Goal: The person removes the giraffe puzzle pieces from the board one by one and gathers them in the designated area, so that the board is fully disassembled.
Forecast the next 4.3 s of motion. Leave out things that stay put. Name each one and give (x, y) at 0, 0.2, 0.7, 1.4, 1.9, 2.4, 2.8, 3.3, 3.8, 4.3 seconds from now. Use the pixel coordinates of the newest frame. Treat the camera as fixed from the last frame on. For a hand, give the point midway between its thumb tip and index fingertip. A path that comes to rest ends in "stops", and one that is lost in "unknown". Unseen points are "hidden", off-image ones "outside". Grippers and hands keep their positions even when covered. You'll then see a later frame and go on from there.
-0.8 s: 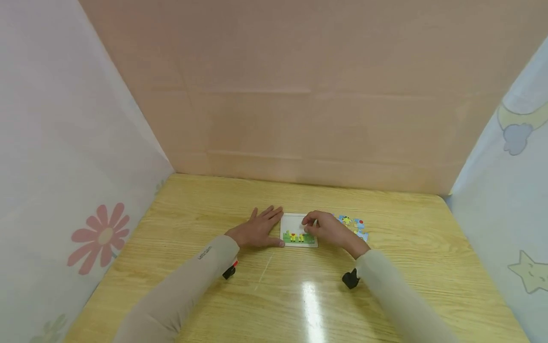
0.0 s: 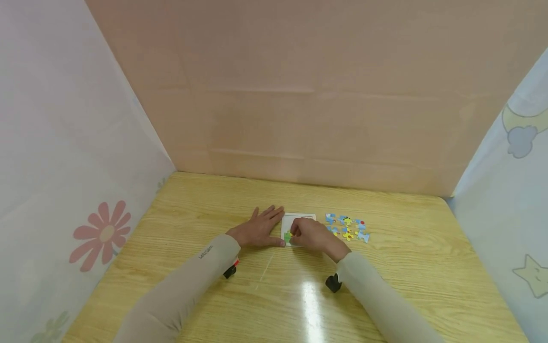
green puzzle piece with yellow edge: (288, 236) (288, 236) (290, 236) (290, 235) (290, 235) (293, 235) (303, 237) (324, 242) (333, 245) (334, 247)
right hand: (295, 241) (295, 241) (297, 240) (295, 239) (296, 236) (301, 235) (313, 236) (335, 243) (342, 245) (342, 242)

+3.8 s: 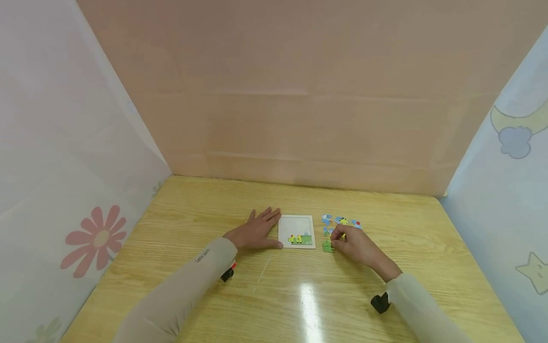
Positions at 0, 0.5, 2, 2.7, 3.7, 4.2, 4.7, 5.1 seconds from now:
right hand: (337, 246) (337, 243) (302, 243) (301, 244) (301, 243) (300, 243) (303, 241) (303, 236)

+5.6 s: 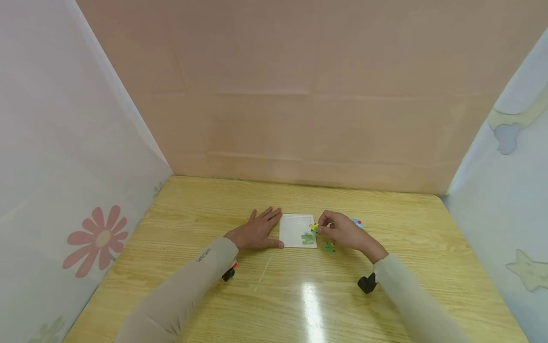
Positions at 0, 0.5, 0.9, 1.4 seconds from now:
yellow giraffe-legs puzzle piece: (315, 229) (343, 237) (348, 246) (346, 248)
right hand: (323, 232) (352, 240) (356, 250) (353, 251)

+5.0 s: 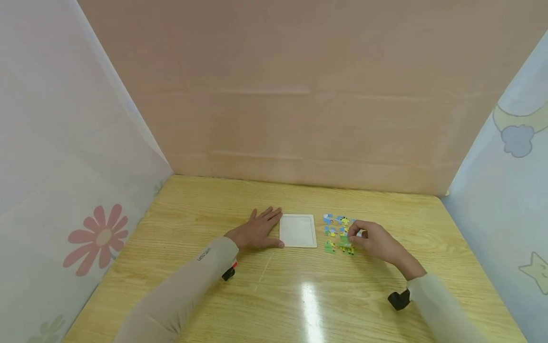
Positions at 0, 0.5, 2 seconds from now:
green corner puzzle piece: (345, 241) (361, 247) (365, 252)
right hand: (356, 241) (371, 246) (375, 251)

